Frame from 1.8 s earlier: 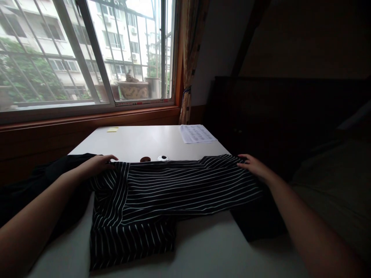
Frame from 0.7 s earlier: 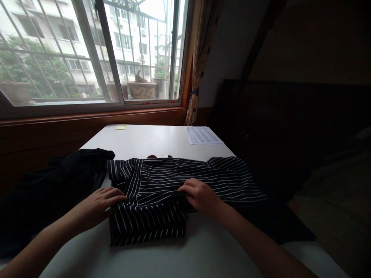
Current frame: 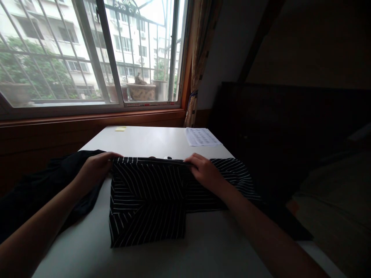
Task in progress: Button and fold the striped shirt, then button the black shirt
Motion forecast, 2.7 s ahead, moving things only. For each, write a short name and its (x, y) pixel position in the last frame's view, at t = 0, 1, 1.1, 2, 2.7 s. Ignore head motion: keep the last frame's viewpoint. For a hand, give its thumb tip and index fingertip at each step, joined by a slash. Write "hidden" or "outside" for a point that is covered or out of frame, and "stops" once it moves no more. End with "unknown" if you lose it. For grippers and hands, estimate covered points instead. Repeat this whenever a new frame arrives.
black shirt with white stripes: (168, 192) (165, 191) (165, 173) (169, 188) (169, 183)
left hand: (116, 162)/(122, 160) (133, 145)/(132, 146) (133, 145)/(133, 146) (135, 150)/(135, 144) (131, 132)/(130, 134)
right hand: (191, 165)/(184, 165) (179, 177)/(168, 169) (167, 194)/(154, 186) (184, 143)/(182, 144) (190, 130)/(184, 129)

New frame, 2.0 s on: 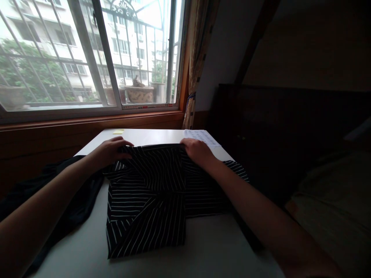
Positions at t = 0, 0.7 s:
left hand: (133, 154)/(133, 149) (129, 137)/(127, 139)
right hand: (182, 146)/(180, 147) (189, 134)/(182, 132)

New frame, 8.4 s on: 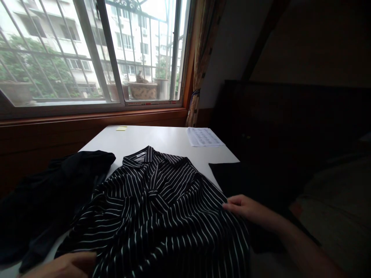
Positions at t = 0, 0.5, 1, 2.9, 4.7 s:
black shirt with white stripes: (159, 220) (158, 219) (157, 217) (157, 215) (161, 206)
right hand: (223, 208)/(237, 216) (229, 190)/(227, 190) (173, 176)/(170, 169) (172, 217)/(169, 190) (217, 173)/(212, 165)

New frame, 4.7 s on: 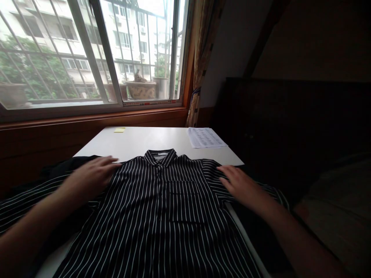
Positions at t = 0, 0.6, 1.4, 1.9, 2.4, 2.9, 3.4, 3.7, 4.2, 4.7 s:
black shirt with white stripes: (161, 216) (160, 213) (160, 201) (160, 203) (160, 203) (160, 205) (160, 205) (160, 205) (161, 208) (159, 203)
left hand: (121, 175)/(126, 170) (151, 160)/(152, 157) (147, 149)/(148, 146) (157, 164)/(157, 166) (154, 162)/(154, 157) (155, 161)/(155, 156) (155, 160)/(155, 155) (153, 159)/(153, 155) (178, 179)/(183, 170) (214, 229)/(219, 211)
right hand: (221, 179)/(216, 169) (180, 162)/(181, 157) (176, 159)/(176, 153) (177, 159)/(176, 154) (165, 164)/(165, 156) (188, 163)/(189, 157) (191, 161)/(190, 156) (207, 161)/(204, 156) (255, 187)/(262, 187) (269, 182)/(271, 178)

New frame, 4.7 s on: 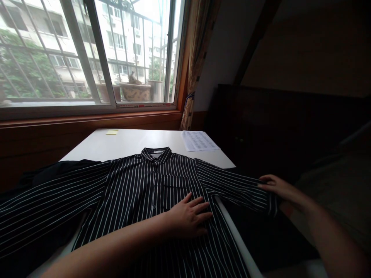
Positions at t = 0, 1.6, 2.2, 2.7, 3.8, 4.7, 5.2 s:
black shirt with white stripes: (154, 208) (159, 214) (163, 213) (153, 205) (152, 204) (153, 210) (153, 210)
left hand: (210, 234)/(214, 214) (168, 205)/(167, 185) (159, 216)/(170, 198) (182, 250)/(196, 224) (166, 236)/(177, 215) (147, 163)/(144, 155) (142, 161)/(141, 154)
right hand: (260, 184)/(261, 180) (214, 207)/(206, 194) (224, 202)/(210, 193) (179, 177)/(181, 167) (182, 166)/(186, 159) (169, 164)/(172, 157) (170, 164)/(173, 157)

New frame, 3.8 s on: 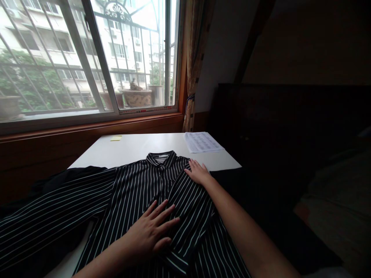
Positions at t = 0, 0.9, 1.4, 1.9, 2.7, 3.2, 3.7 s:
left hand: (170, 241)/(180, 220) (150, 167)/(147, 160) (145, 166)/(143, 158) (147, 167)/(149, 164) (127, 181)/(129, 172) unknown
right hand: (185, 169)/(189, 161) (171, 167)/(175, 160) (172, 167)/(176, 160) (172, 168)/(174, 161) (160, 183)/(158, 174) (162, 180)/(159, 175) (163, 181)/(160, 177)

